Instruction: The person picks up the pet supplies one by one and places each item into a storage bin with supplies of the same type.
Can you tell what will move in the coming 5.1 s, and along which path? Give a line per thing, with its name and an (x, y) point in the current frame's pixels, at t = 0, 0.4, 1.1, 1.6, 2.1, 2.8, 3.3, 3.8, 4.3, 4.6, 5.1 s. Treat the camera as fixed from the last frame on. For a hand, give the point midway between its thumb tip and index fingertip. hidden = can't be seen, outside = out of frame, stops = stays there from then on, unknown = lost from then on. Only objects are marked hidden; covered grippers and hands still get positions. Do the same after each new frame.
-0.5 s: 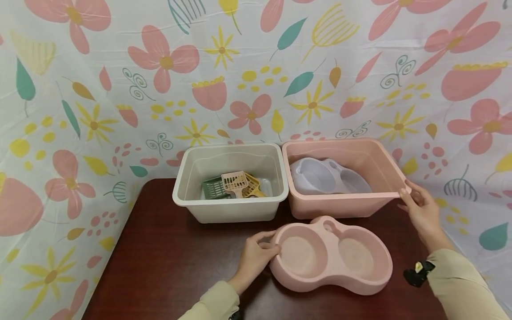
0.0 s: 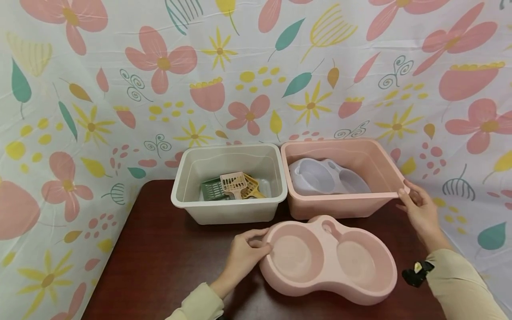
pink double pet bowl: (329, 259) (325, 257) (319, 232) (316, 210) (319, 191) (324, 168) (330, 158) (333, 160) (342, 164) (342, 164) (341, 171)
left hand: (280, 239) (274, 232) (264, 209) (265, 186) (271, 171) (281, 153) (289, 146) (298, 146) (308, 149) (309, 150) (311, 155)

